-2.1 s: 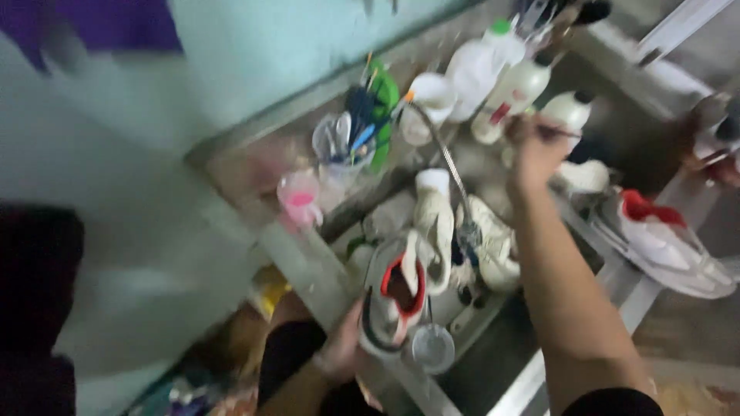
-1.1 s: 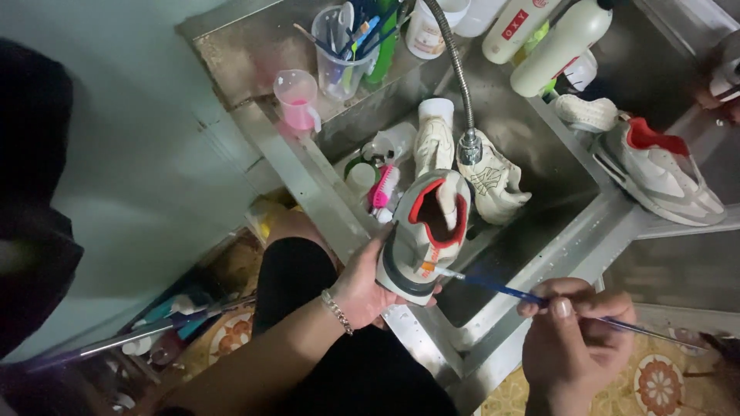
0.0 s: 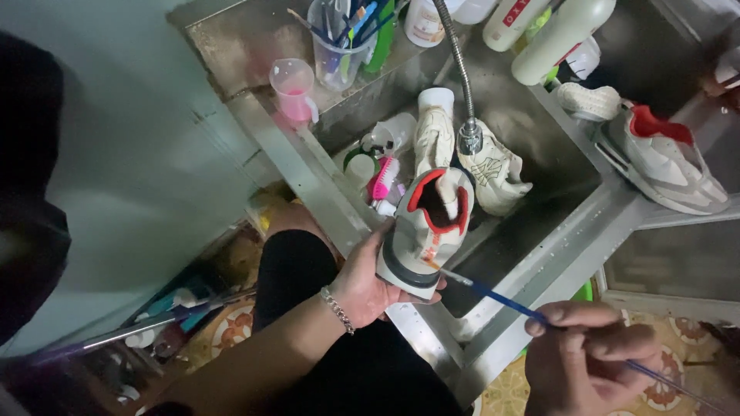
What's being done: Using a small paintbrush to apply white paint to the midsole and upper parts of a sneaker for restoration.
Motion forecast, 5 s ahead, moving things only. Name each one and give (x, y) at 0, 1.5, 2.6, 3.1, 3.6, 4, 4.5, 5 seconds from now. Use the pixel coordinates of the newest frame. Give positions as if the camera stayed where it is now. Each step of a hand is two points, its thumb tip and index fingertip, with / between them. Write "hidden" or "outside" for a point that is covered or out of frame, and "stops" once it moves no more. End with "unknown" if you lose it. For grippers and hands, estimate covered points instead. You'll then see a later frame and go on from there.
white and grey sneaker with red lining: (428, 231) (427, 232) (428, 236) (424, 234) (388, 193) (369, 187) (364, 197) (371, 206)
long blue paintbrush: (567, 332) (581, 309) (548, 302) (561, 284) (559, 179) outside outside (503, 191)
left hand: (388, 219)/(437, 241) (387, 225)/(442, 251) (382, 231)/(440, 258) (374, 234)/(435, 261) (366, 151)/(426, 181) (319, 123)/(376, 149) (319, 159)/(370, 179) (319, 220)/(384, 241)
right hand: (567, 332)/(594, 351) (598, 314)/(615, 327) (549, 301)/(568, 314) (562, 284)/(580, 296) (561, 175)/(577, 187) outside outside (509, 189)/(518, 195)

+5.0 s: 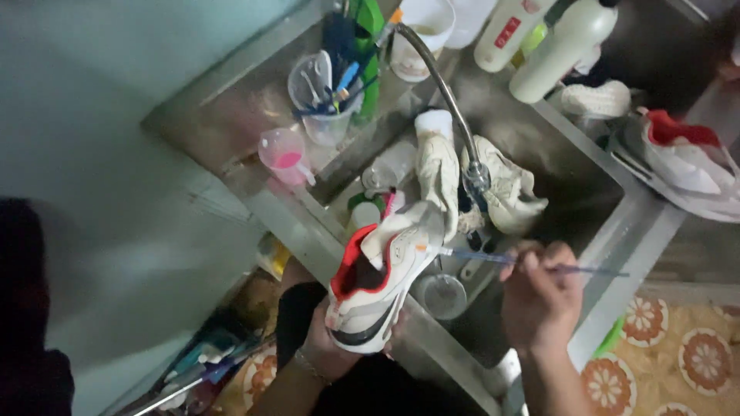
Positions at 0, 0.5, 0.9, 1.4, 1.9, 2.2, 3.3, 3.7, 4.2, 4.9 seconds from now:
white and grey sneaker with red lining: (382, 275) (422, 313) (422, 320) (408, 328) (418, 334) (423, 338) (415, 294) (407, 244) (410, 245) (412, 249)
long blue paintbrush: (523, 262) (563, 352) (583, 384) (628, 387) (650, 382) (631, 378) (640, 304) (513, 38) (495, 24) (538, 224)
left hand: (330, 303)/(401, 308) (360, 332)/(437, 338) (349, 328)/(440, 351) (385, 316)/(424, 393) (362, 377)/(403, 357) (373, 343)/(399, 334) (373, 324)/(391, 308) (374, 266)/(393, 259) (370, 266)/(385, 261) (377, 258)/(406, 248)
right hand: (529, 260)/(540, 268) (565, 350)/(586, 360) (588, 383)/(608, 399) (621, 377)/(647, 400) (641, 369)/(665, 395) (613, 354)/(639, 387) (619, 277)/(645, 301) (502, 41)/(517, 36) (488, 17)/(495, 20) (538, 219)/(562, 233)

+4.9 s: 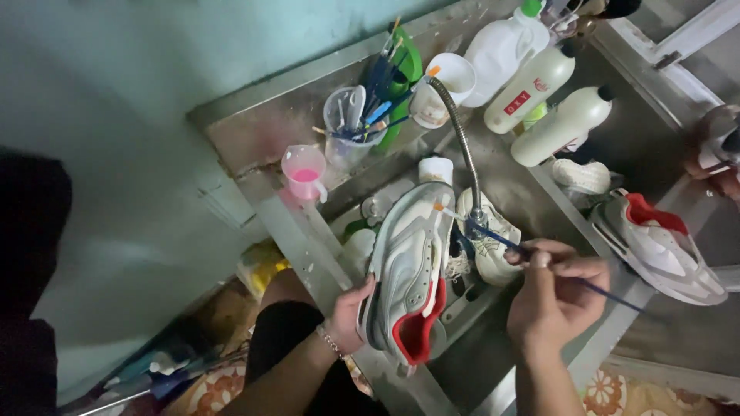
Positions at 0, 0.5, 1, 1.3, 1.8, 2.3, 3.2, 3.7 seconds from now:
white and grey sneaker with red lining: (408, 273) (407, 271) (408, 272) (408, 273) (408, 271) (409, 273) (408, 266) (410, 257)
long blue paintbrush: (538, 259) (529, 265) (526, 271) (526, 274) (535, 277) (521, 285) (555, 292) hidden
right hand: (538, 255)/(559, 269) (514, 259)/(531, 272) (506, 261)/(521, 275) (507, 265)/(522, 277) (504, 258)/(516, 280) (494, 264)/(504, 286) (524, 267)/(536, 290) (437, 333)/(431, 299)

